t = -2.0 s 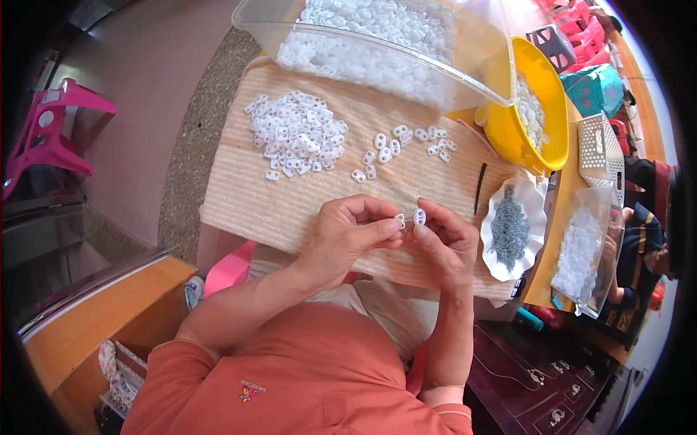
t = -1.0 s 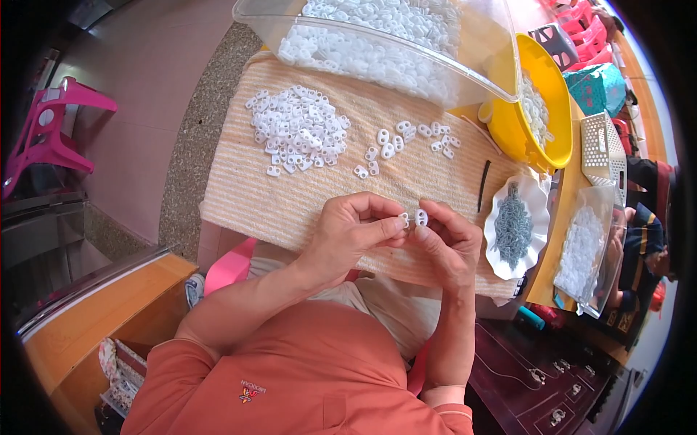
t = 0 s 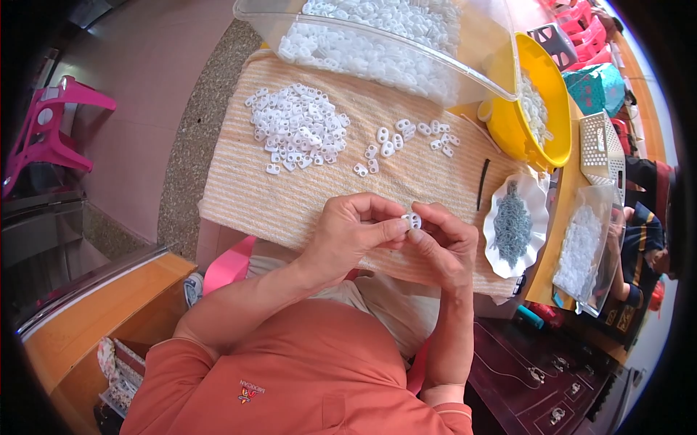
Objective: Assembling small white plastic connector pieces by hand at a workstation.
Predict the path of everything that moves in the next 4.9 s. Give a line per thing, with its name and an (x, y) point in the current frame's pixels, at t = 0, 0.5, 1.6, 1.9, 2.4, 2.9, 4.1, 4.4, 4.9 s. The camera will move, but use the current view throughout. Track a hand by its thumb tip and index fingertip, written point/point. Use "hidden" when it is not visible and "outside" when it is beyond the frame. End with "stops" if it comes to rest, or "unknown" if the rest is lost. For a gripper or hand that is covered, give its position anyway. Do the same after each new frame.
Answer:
white oval connector shell: (415, 221) (417, 228) (421, 243) (565, 150) hidden hidden hidden hidden hidden
small white plastic insert: (370, 151) (370, 151) (370, 151) (370, 151) (370, 151) (370, 151) (408, 213) stops
left hand: (402, 224)/(403, 214) (405, 227)/(407, 220) (408, 240)/(406, 239) (402, 214)/(404, 209) (400, 211)/(404, 201) (401, 212)/(405, 204) (398, 209)/(405, 215) (408, 222)/(414, 221) (410, 226)/(416, 222)
right hand: (412, 234)/(413, 207) (409, 242)/(412, 212) (412, 246)/(416, 231) (553, 159)/(562, 152) (402, 159)/(397, 144) (395, 160)/(390, 152) (462, 242)/(471, 233) (487, 255)/(500, 248) (486, 256)/(491, 247)

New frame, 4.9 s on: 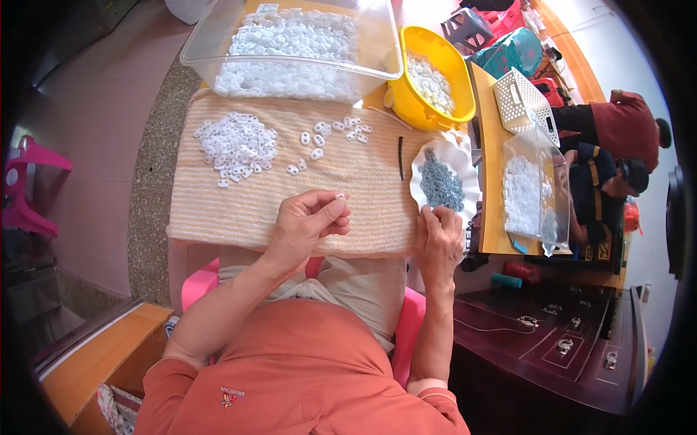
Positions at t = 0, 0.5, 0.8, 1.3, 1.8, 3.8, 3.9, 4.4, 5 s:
small white plastic insert: (341, 197) (349, 204) (350, 205) (352, 207) (350, 211) (350, 215) (350, 216) (351, 211) (331, 189)
tiny metal spring: hidden hidden hidden (358, 205) (358, 212) hidden hidden (357, 211) (338, 186)
left hand: (341, 201)/(347, 199) (349, 211)/(355, 206) (354, 224)/(360, 214) (344, 210)/(354, 201) (345, 212)/(349, 203) (349, 218)/(352, 211) (349, 219)/(352, 212) (346, 212)/(351, 207) (326, 193)/(329, 183)
right hand: (424, 219)/(427, 210) (420, 223)/(421, 214) (365, 213)/(367, 204) (355, 220)/(356, 209) (361, 218)/(360, 210) (361, 219)/(358, 215) (360, 219)/(356, 217) (364, 214)/(357, 211) (340, 170)/(328, 153)

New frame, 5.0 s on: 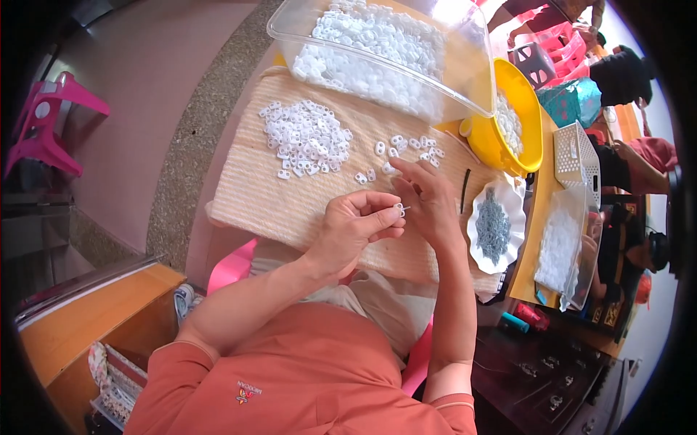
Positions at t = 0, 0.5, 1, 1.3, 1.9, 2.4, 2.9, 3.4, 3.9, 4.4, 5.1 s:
white oval connector shell: (389, 167) (389, 167) (389, 167) (389, 167) (414, 198) (418, 209) (412, 213) (415, 213) (408, 216) (412, 218) (412, 226)
right hand: (406, 188)/(398, 168) (399, 184)/(403, 175) (422, 200)/(419, 190) (440, 204)/(441, 192) (417, 204)/(419, 192) (414, 219)/(418, 200) (408, 225)/(412, 202) (411, 225)/(413, 204) (405, 229)/(405, 207) (409, 231)/(409, 209) (404, 237)/(407, 213)

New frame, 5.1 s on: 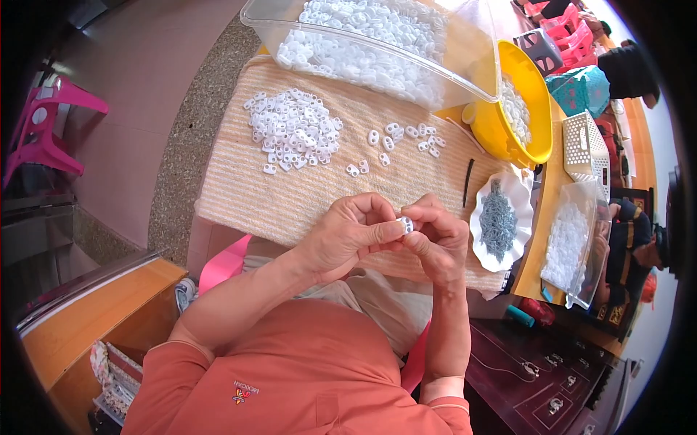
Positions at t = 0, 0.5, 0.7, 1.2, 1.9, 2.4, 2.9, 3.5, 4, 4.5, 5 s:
small white plastic insert: (423, 146) (423, 146) (423, 146) (423, 146) (412, 184) (402, 217) (407, 230) (407, 232) (407, 232) (407, 234) (408, 238)
left hand: (395, 224)/(394, 222) (400, 229)/(398, 228) (402, 236)/(399, 234) (397, 218)/(394, 218) (401, 224)/(398, 223) (390, 210)/(396, 209) (400, 230)/(407, 219) (400, 231)/(407, 224) stops
right hand: (399, 235)/(402, 209) (397, 242)/(399, 218) (405, 243)/(409, 234) (511, 151)/(523, 136) (431, 154)/(430, 150) (411, 224)/(410, 216) (478, 252)/(488, 244) (472, 253)/(481, 247) (471, 251)/(478, 248) (465, 254)/(472, 251) (416, 239)/(417, 235)

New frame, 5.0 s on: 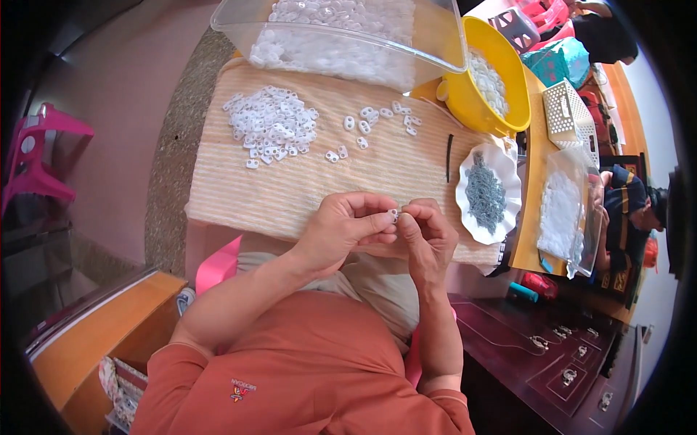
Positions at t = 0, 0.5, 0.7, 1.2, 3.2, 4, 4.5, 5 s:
small white plastic insert: (393, 215) (393, 214) (393, 214) (393, 216) (394, 217) (384, 200) (380, 197) (380, 193)
white oval connector shell: (396, 108) (396, 108) (396, 108) (396, 108) (396, 108) (396, 108) (399, 124) (389, 188)
left hand: (387, 214)/(394, 208) (386, 215)/(393, 207) (386, 214)/(393, 207) (387, 217)/(394, 209) (392, 221)/(397, 211) (379, 199)/(384, 193) (377, 197)/(381, 189) (373, 193)/(378, 185)
right hand: (402, 218)/(404, 214) (402, 219)/(404, 217) (403, 219)/(404, 217) (401, 221)/(403, 217) (403, 219)/(397, 214) (407, 114)/(411, 107) (405, 128)/(406, 126) (396, 190)/(394, 178)

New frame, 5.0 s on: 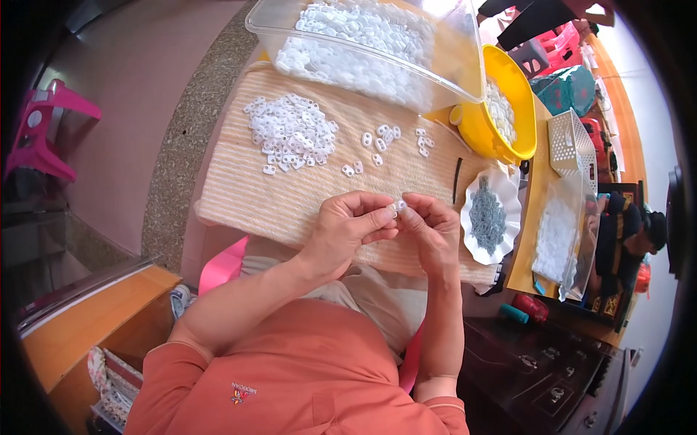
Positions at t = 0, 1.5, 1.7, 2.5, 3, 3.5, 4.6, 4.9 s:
small white plastic insert: (393, 210) (394, 212) (393, 213) (394, 216) (394, 216) (396, 220) (402, 227) hidden
white oval connector shell: (401, 206) (408, 211) (409, 211) (410, 214) (406, 215) (403, 218) (409, 226) (407, 232)
left hand: (386, 210)/(390, 202) (386, 213)/(391, 204) (386, 214)/(390, 205) (389, 216)/(393, 209) (390, 215)/(392, 210) (392, 221)/(393, 214) (397, 227)/(396, 224) (399, 233)/(396, 234)
right hand: (406, 208)/(405, 197) (406, 221)/(406, 200) (408, 221)/(408, 200) (408, 224)/(410, 202) (405, 226)/(405, 204) (402, 231)/(403, 208) (400, 239)/(403, 214) (400, 247)/(403, 220)

